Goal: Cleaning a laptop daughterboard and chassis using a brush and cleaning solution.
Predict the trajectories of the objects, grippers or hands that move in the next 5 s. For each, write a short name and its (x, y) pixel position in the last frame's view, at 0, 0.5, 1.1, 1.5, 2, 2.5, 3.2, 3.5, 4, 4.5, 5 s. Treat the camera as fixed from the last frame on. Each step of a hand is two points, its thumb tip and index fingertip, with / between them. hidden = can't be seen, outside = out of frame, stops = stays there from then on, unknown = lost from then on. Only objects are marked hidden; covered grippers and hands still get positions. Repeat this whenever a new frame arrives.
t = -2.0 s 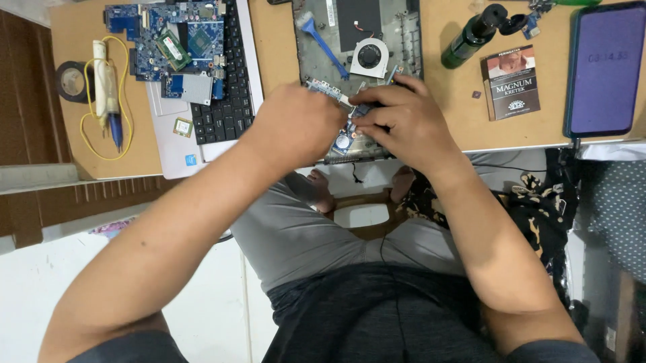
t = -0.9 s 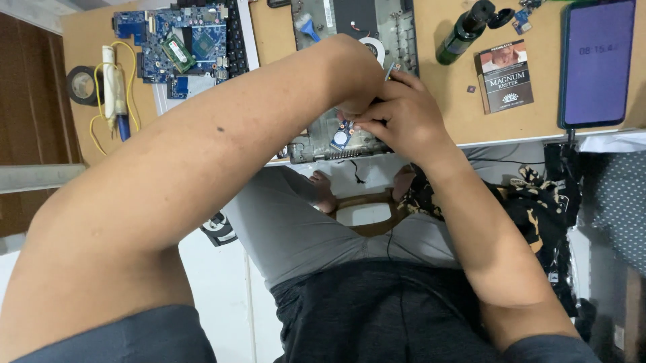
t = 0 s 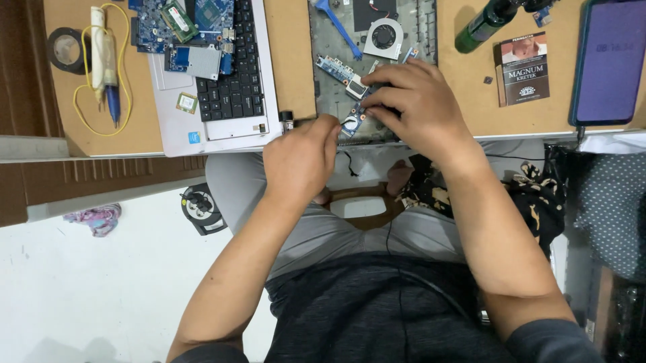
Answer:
small blue L-shaped daughterboard: (356, 91) (356, 89) (358, 87) (358, 86) (359, 98) (359, 109) (360, 85) (356, 86) (410, 135) (422, 153) (390, 126)
metal tweezers: (340, 124) (343, 120) (342, 117) (356, 111) hidden hidden (316, 101) (305, 135) (314, 148) (303, 167) (264, 148)
left hand: (335, 130)/(332, 130) (337, 126)/(339, 128) (338, 125)/(335, 124) (339, 127)/(342, 121) (346, 98)/(348, 110) (345, 94)/(347, 99) (312, 108)/(306, 113) (304, 143)/(307, 148) (342, 139)/(345, 129) (342, 157)/(343, 147) (336, 143)/(335, 139)
right hand: (368, 112)/(365, 103) (364, 112)/(362, 112) (365, 111)/(363, 113) (364, 110)/(365, 112) (367, 104)/(378, 118) (364, 111)/(366, 104) (366, 113)/(365, 92) (360, 121)/(358, 55) (381, 140)/(392, 129) (389, 161)/(395, 151) (373, 133)/(376, 126)

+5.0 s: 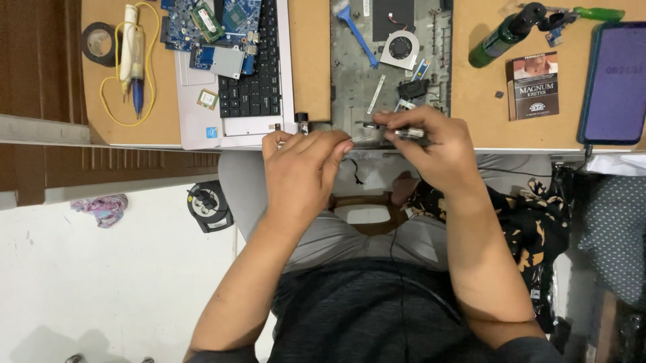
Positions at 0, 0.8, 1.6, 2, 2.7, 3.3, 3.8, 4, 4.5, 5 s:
small blue L-shaped daughterboard: (404, 131) (389, 136) (389, 138) (389, 138) (390, 135) (390, 127) (389, 121) (391, 118) (408, 99) (352, 78)
metal tweezers: (282, 143) (351, 136) hidden hidden hidden hidden hidden hidden (319, 103) (351, 210)
left hand: (350, 143)/(350, 139) (349, 145)/(344, 135) (349, 138)/(342, 136) (337, 144)/(342, 135) (333, 130)/(337, 135) (332, 140)/(341, 137) (334, 124)/(337, 130) (334, 125)/(328, 137) (324, 116)/(317, 96) (356, 217)/(355, 206)
right hand: (386, 136)/(390, 130) (396, 137)/(376, 133) (385, 133)/(371, 129) (375, 133)/(366, 128) (371, 133)/(363, 127) (372, 131)/(366, 125) (374, 134)/(368, 130) (374, 129)/(368, 122) (387, 103)/(394, 82) (361, 87)/(348, 58)

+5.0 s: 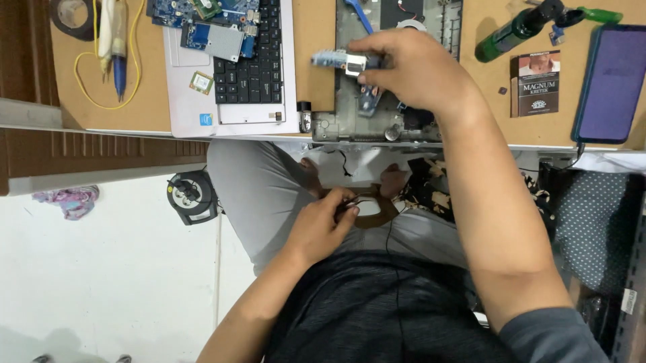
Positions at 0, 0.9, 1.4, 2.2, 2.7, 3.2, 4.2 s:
silver coin cell battery: (392, 133) (404, 110) (453, 117) (402, 155) (421, 167) (459, 183) (457, 188)
metal tweezers: (350, 204) (358, 204) (336, 110) (338, 102) stops
black and tan patterned cloth: (432, 192) (432, 192) (432, 192) (432, 192) (478, 212) (486, 215) (457, 206)
left hand: (355, 211)/(354, 200) (360, 213)/(359, 201) (328, 122)/(333, 104) (396, 152)/(396, 146) (414, 167)/(413, 167) (450, 180)/(450, 178) (452, 182)/(456, 179)
right hand: (365, 76)/(353, 45) (411, 114)/(408, 100) (457, 119)/(461, 110) (481, 156)/(476, 139) (522, 221)/(533, 218) (532, 205)/(524, 189) (453, 191)/(456, 193)

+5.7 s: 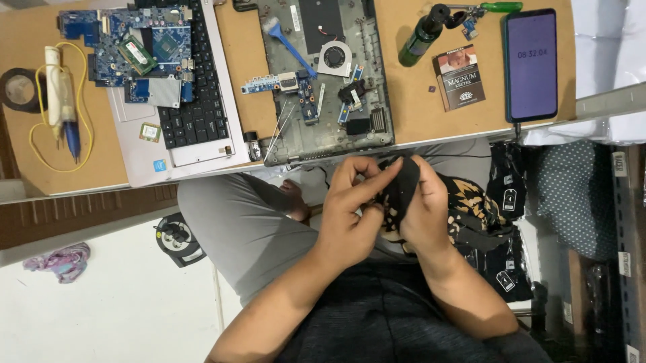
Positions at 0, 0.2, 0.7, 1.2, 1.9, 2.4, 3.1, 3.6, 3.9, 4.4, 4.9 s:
small blue L-shaped daughterboard: (290, 84) (290, 84) (290, 84) (290, 84) (290, 84) (290, 84) (290, 84) (290, 84) (290, 84) (289, 81) (275, 114)
silver coin cell battery: hidden hidden (389, 183) hidden hidden hidden hidden (327, 141) stops
metal tweezers: (279, 129) (279, 129) (279, 129) (279, 129) (279, 129) (279, 129) (279, 129) (279, 129) (279, 129) (282, 121) (222, 100)
black and tan patterned cloth: (404, 194) (412, 195) (403, 204) (380, 206) (386, 203) (374, 204) (412, 201) (454, 199) stops
blue cleaning brush: (292, 48) (292, 48) (292, 48) (292, 48) (292, 48) (292, 48) (292, 48) (301, 60) (308, 26) (245, 105) (176, 89)
left hand: (374, 198)/(400, 156) (382, 204)/(410, 164) (381, 180)/(384, 166) (369, 181)/(372, 169) (367, 192)/(384, 169) (356, 184)/(365, 167) (351, 167)/(352, 163) (273, 52)/(289, 42) (263, 32)/(281, 26) (275, 136)/(271, 113) (223, 120)/(208, 97)
right hand: (409, 162)/(398, 192) (423, 164)/(407, 187) (406, 172)/(385, 193) (373, 181)/(361, 183) (392, 170)/(378, 187) (373, 176)/(354, 173) (418, 179)/(410, 191) (471, 225)/(476, 210) (398, 179)/(395, 167) (315, 116)/(328, 103) (318, 124)/(326, 109)

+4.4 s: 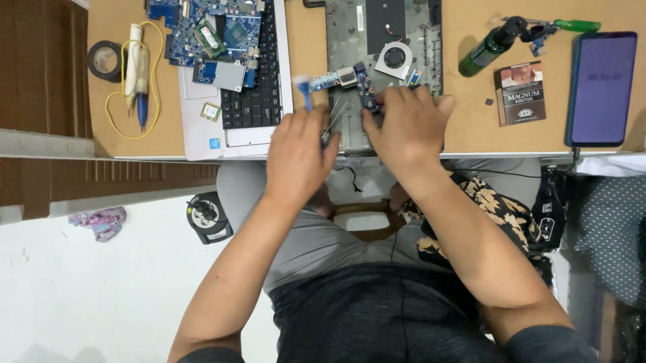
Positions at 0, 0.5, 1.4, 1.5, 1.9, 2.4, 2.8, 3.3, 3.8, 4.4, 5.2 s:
small blue L-shaped daughterboard: (348, 78) (333, 108) (369, 102) (376, 102) (372, 102) (375, 103) (347, 102) (355, 87) stops
metal tweezers: (334, 116) (283, 89) (290, 91) stops
blue cleaning brush: (305, 96) (246, 74) (368, 86) (372, 86) (372, 79) (369, 79) (331, 69) (291, 125) (295, 127) (291, 161) (293, 174)
dark green flip-cap bottle: (490, 48) (490, 48) (490, 48) (490, 48) (490, 48) (490, 48) (490, 48) (490, 48) (490, 48) (479, 49) (438, 83)
left hand: (325, 130)/(327, 107) (281, 108)/(273, 84) (363, 89)/(364, 96) (372, 95)/(367, 95) (368, 89)/(364, 94) (364, 76)/(370, 93) (322, 74)/(340, 76) (289, 125)/(297, 118) (292, 130)/(302, 121) (294, 162)/(305, 154) (300, 174)/(311, 165)
right hand: (366, 115)/(380, 104) (368, 124)/(379, 109) (369, 116)/(374, 106) (368, 117)/(373, 106) (368, 115)/(372, 109) (368, 114)/(372, 108) (371, 112)/(374, 103) (381, 92)/(390, 76) (437, 97)/(431, 91) (458, 67)/(490, 39) (429, 94)/(434, 62)

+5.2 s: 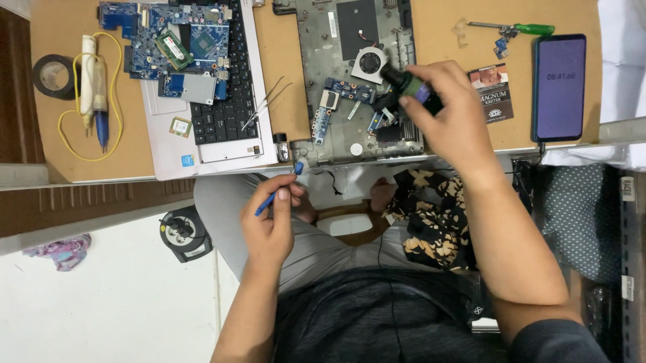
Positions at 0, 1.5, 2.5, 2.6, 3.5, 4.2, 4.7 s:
small blue L-shaped daughterboard: (331, 99) (362, 94) (367, 95) (368, 100) (364, 95) (349, 91) (358, 92)
blue cleaning brush: (278, 191) (356, 67) (364, 66) (369, 69) (357, 76) (330, 65) (348, 83)
dark green flip-cap bottle: (414, 89) (465, 47) stops
left hand: (283, 189)/(294, 178) (369, 63)/(356, 77) (375, 70)/(360, 84) (376, 63)/(358, 78) (363, 62)/(358, 77) (341, 63)/(334, 75) (356, 79)/(340, 88)
right hand: (406, 100)/(410, 69) (368, 106)/(379, 95) stops

